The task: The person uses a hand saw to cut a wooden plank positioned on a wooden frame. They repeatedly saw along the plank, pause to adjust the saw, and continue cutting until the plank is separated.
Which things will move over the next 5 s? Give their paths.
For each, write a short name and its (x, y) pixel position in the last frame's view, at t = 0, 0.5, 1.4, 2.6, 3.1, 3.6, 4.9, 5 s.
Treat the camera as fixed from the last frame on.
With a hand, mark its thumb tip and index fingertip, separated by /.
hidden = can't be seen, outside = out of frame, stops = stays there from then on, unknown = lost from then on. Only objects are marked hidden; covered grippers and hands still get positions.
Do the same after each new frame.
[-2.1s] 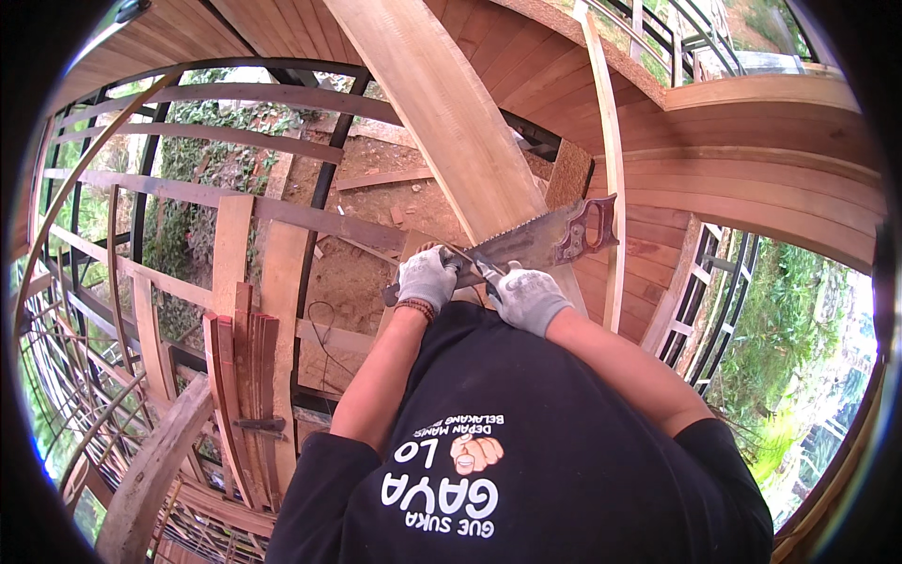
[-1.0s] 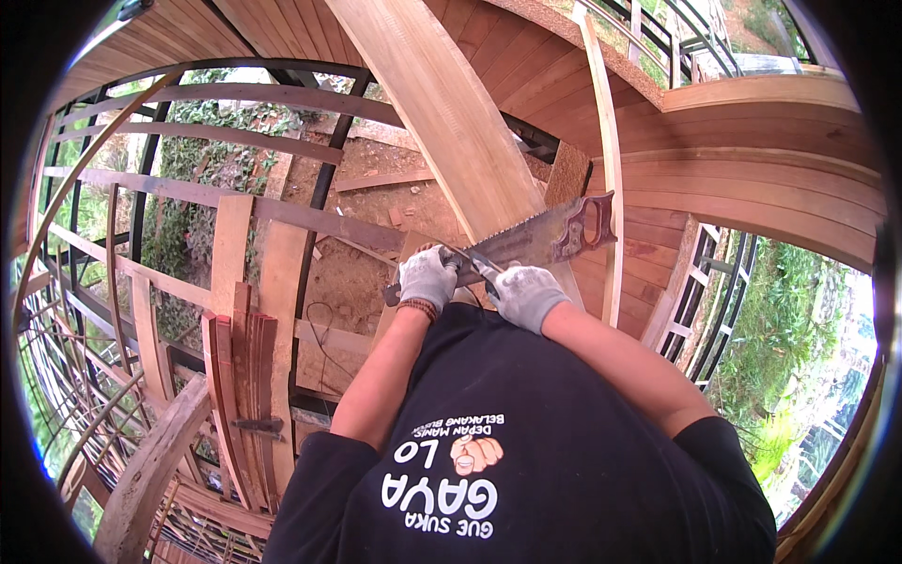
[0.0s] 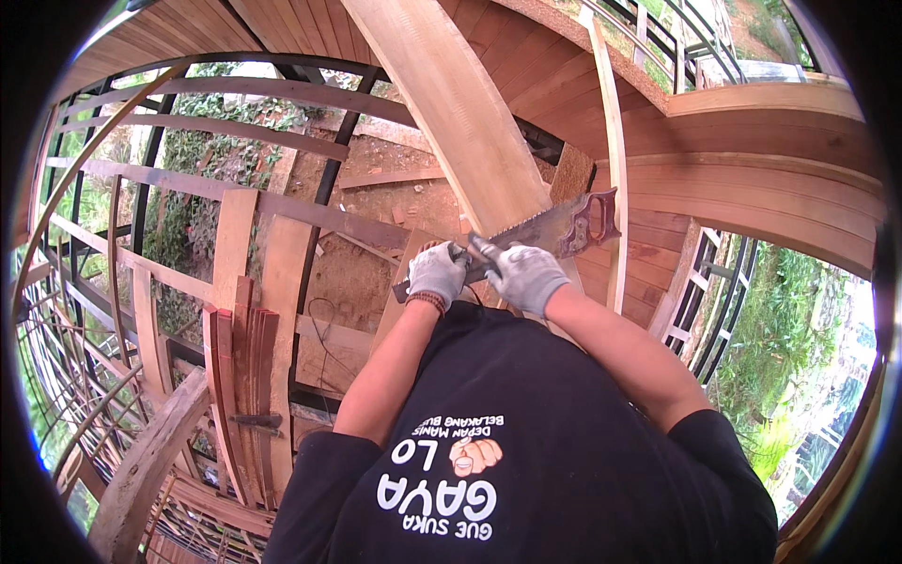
hand saw with reddish-brown handle: (536, 234) (533, 241) (533, 217) (532, 216) (533, 213) (533, 217) (538, 220) (539, 221)
metal file with dark green handle: (472, 248) (496, 269) (504, 283) (501, 281) (488, 275) (502, 281) stops
right hand: (492, 275)/(483, 245) (518, 306)/(510, 276) (520, 323)/(519, 296) (511, 320)/(513, 296) (498, 309)/(498, 281) (513, 315)/(512, 288) (523, 305)/(518, 283) (522, 304)/(517, 281)

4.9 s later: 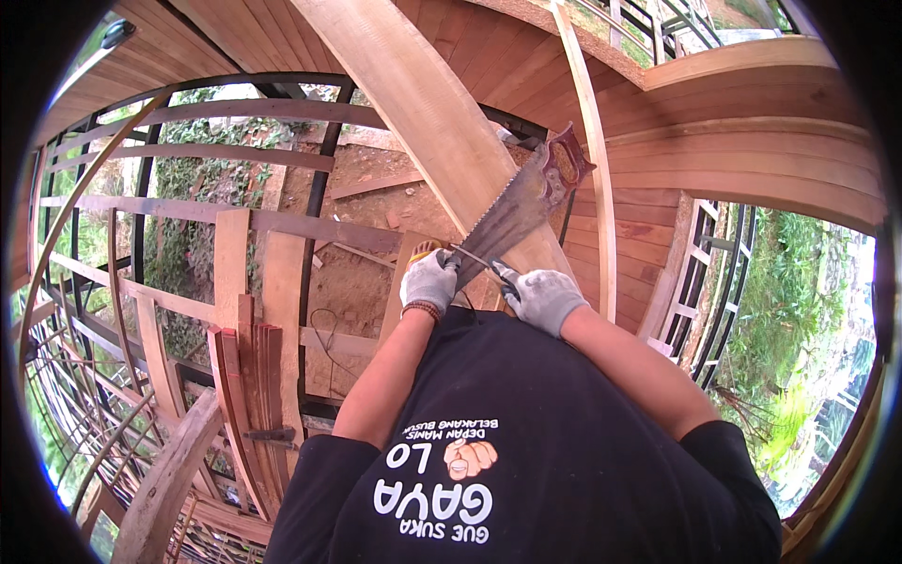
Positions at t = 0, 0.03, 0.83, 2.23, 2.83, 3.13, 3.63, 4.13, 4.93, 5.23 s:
hand saw with reddish-brown handle: (520, 206) (521, 206) (490, 182) (512, 349) (552, 457) (534, 480) (364, 490) (521, 504) (552, 520) (532, 508)
metal file with dark green handle: (489, 266) (487, 265) (568, 403) (580, 469) stops
L-shaped wooden try square: hidden hidden (644, 328) (644, 328) (644, 328) (644, 328) (636, 325) (597, 448) (532, 504) (522, 489)
long narrow pale wood strip: (599, 158) (599, 158) (599, 158) (599, 158) (599, 158) (599, 158) (599, 158) (599, 158) (597, 373) (580, 330)
left hand: (454, 260)/(451, 261) (454, 261)/(451, 262) (428, 216)/(423, 207) (458, 353)/(458, 345) (586, 410)/(584, 393) (640, 333)/(655, 327) (624, 304)/(639, 310) (572, 434)/(602, 431) (580, 386)/(615, 372) (580, 320)/(595, 303)
right hand: (509, 292)/(504, 270) (508, 291)/(502, 268) (557, 402)/(577, 402) (576, 476)/(582, 488) (521, 493)/(547, 485) (482, 508)/(503, 514) (353, 478)/(351, 485) (488, 489)/(489, 500) (519, 509)/(524, 511) (508, 507)/(509, 500)

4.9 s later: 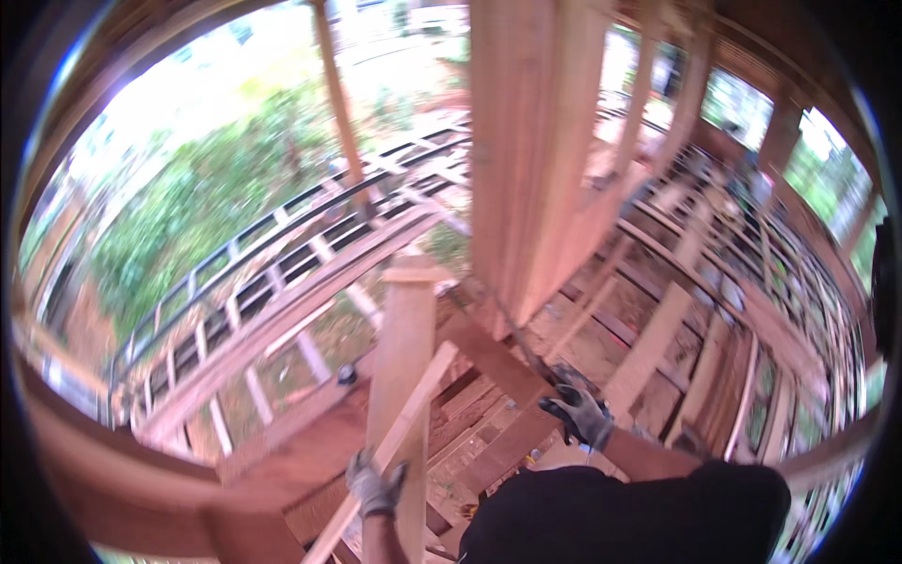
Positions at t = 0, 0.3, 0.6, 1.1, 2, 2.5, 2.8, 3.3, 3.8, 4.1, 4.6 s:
hand saw with reddish-brown handle: (524, 347) (534, 356) (538, 361) (495, 394) (528, 446) (562, 442) (540, 455) (486, 428) (473, 444) (480, 472) (452, 478)
L-shaped wooden try square: (528, 402) (527, 398) (540, 396) (489, 410) (504, 428) (545, 420) (539, 427) (498, 450) (486, 465) (464, 463) (422, 463)
long narrow pale wood strip: (383, 454) (376, 460) (350, 472) (372, 502) (375, 503) (375, 488) (376, 489) (364, 494) (360, 479) (365, 476) (379, 485)
left hand: (406, 466)/(365, 449) (373, 488)/(351, 487) (356, 492)/(332, 489) (379, 520)/(353, 511) (386, 513)/(361, 511) (380, 503)/(358, 497) (383, 497)/(356, 483) (436, 464)/(439, 460) (373, 471)/(350, 467) (381, 478)/(360, 477) (404, 469)/(386, 452)
right hand: (545, 407)/(542, 396) (554, 390)/(548, 386) (556, 391)/(550, 388) (505, 417)/(494, 403) (524, 436)/(507, 411) (559, 426)/(557, 406) (543, 450)/(549, 410) (504, 455)/(500, 453) (501, 474)/(493, 468) (471, 463)/(467, 467) (431, 466)/(433, 465)

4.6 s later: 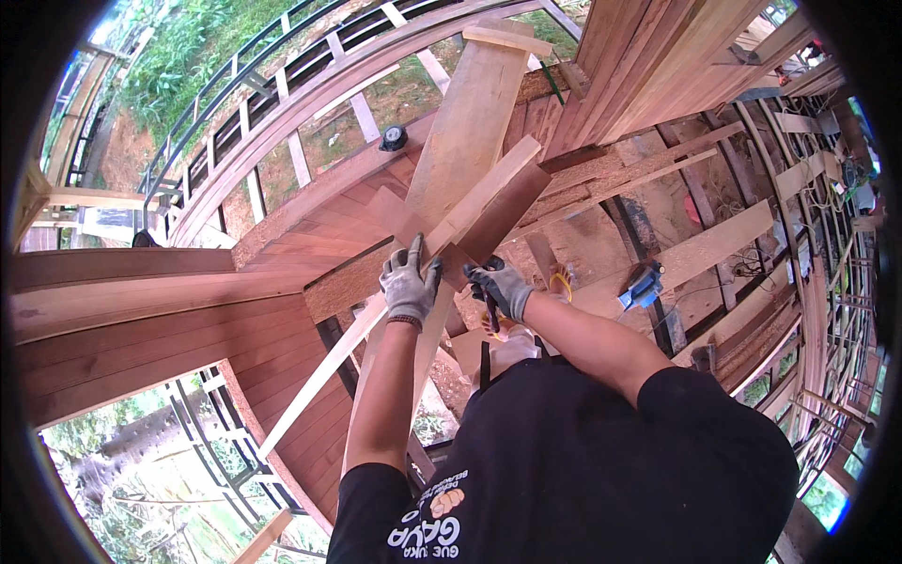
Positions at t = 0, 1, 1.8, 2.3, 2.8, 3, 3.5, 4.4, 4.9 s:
hand saw with reddish-brown handle: (486, 289) (584, 260) (486, 279) (497, 267) (498, 260) (498, 240) (519, 231) (497, 257) (497, 252)
L-shaped wooden try square: (458, 261) (575, 281) (460, 246) (455, 255) (457, 250) (455, 224) (475, 214) (448, 271) (447, 265)
long narrow pale wood strip: (399, 279) (385, 258) (399, 279) (401, 273) (400, 277) (362, 300) (361, 360) (397, 308) (407, 315)
left hand: (434, 263)/(419, 237) (416, 236)/(398, 220) (425, 263)/(411, 243) (425, 238)/(416, 251) (442, 251)/(418, 245) (408, 274)/(380, 255) (396, 335)/(372, 332) (442, 319)/(386, 304) (470, 289)/(413, 266)
right hand: (467, 266)/(470, 265) (591, 298)/(587, 294) (470, 252)/(473, 256) (484, 234)/(489, 239) (483, 230)/(488, 233) (491, 205)/(493, 209) (494, 192)/(490, 206) (462, 239)/(471, 247) (461, 237)/(470, 247)

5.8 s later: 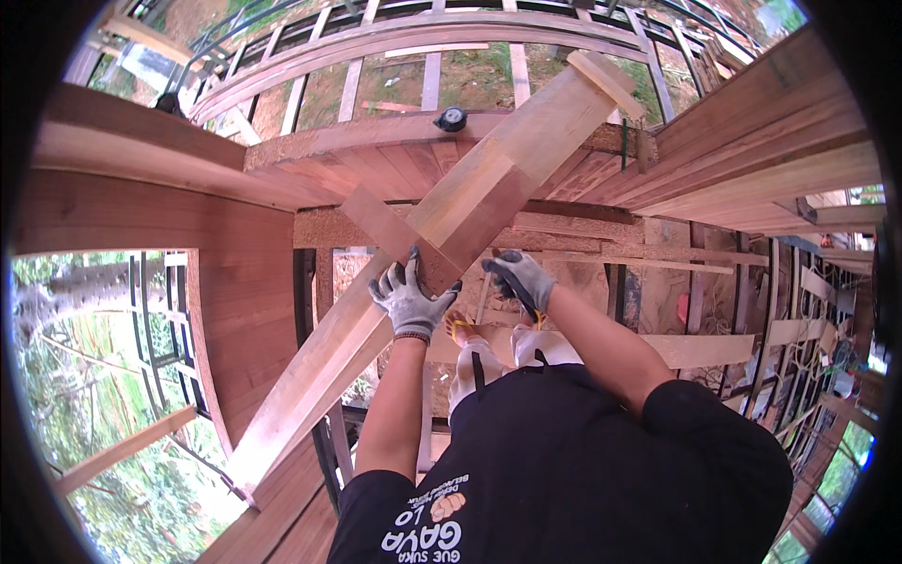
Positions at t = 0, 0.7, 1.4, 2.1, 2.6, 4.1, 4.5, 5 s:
hand saw with reddish-brown handle: (514, 286) (610, 307) (591, 310) (531, 328) (501, 300) (587, 423) (591, 422) (580, 453)
L-shaped wooden try square: (440, 262) (445, 262) (446, 264) (441, 262) (443, 268) (431, 237) (476, 178) (516, 133)
left hand: (455, 291)/(413, 251) (456, 286)/(412, 248) (453, 283)/(411, 248) (446, 285)/(406, 249) (446, 284)/(405, 250) (408, 217)/(413, 216) (428, 148)/(431, 140) (481, 97)/(484, 96)
right hand: (488, 261)/(489, 267) (614, 385)/(624, 369) (614, 395)/(620, 381) (580, 387)/(578, 364) (551, 363)/(550, 332) (564, 451)/(576, 448) (573, 458)/(586, 449) (533, 496)/(546, 493)

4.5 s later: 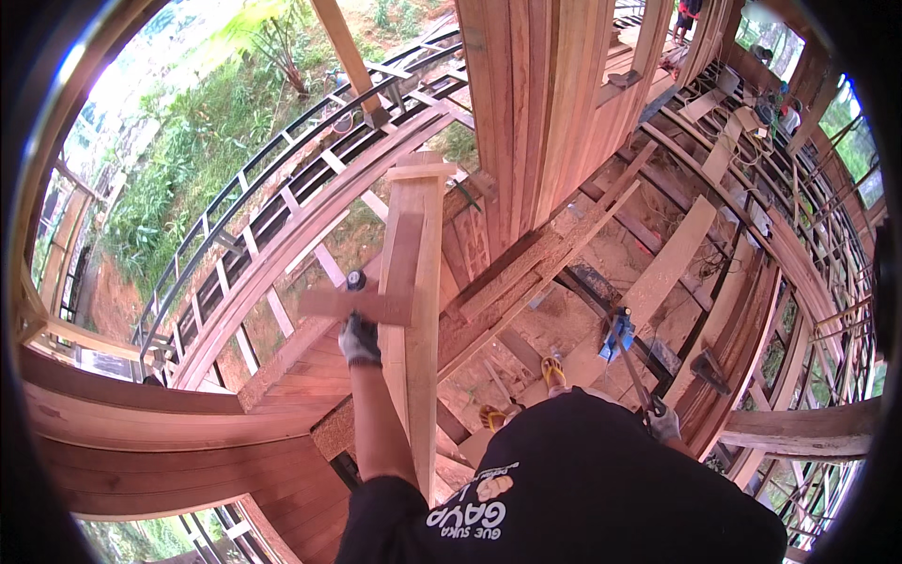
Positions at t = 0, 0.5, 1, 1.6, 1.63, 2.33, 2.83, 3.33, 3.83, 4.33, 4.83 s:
hand saw with reddish-brown handle: (634, 378) (659, 407) (647, 406) (641, 406) (639, 403) (508, 262) (427, 351) (455, 359) (446, 361) (459, 361) (454, 359)
L-shaped wooden try square: (392, 302) (402, 255) (386, 248) (408, 240) stops
long narrow pale wood strip: (420, 381) (420, 381) (420, 381) (420, 381) (420, 381) (400, 421) (396, 422) (390, 414) stops
left hand: (353, 309)/(352, 303) (364, 251)/(366, 249) (379, 255)/(376, 258) (379, 303)/(368, 303) (385, 316)/(369, 315) (414, 388)/(393, 386) (378, 371)/(367, 379) (384, 373)/(369, 379) stops
right hand: (649, 412)/(652, 397) (658, 469)/(667, 457) (651, 466)/(659, 458) (636, 440)/(638, 437) (636, 439)/(638, 436) (591, 298)/(577, 272) (504, 348)/(494, 340) (527, 363)/(515, 352) (516, 369)/(506, 359) (537, 364)/(528, 358) (533, 359)/(523, 352)

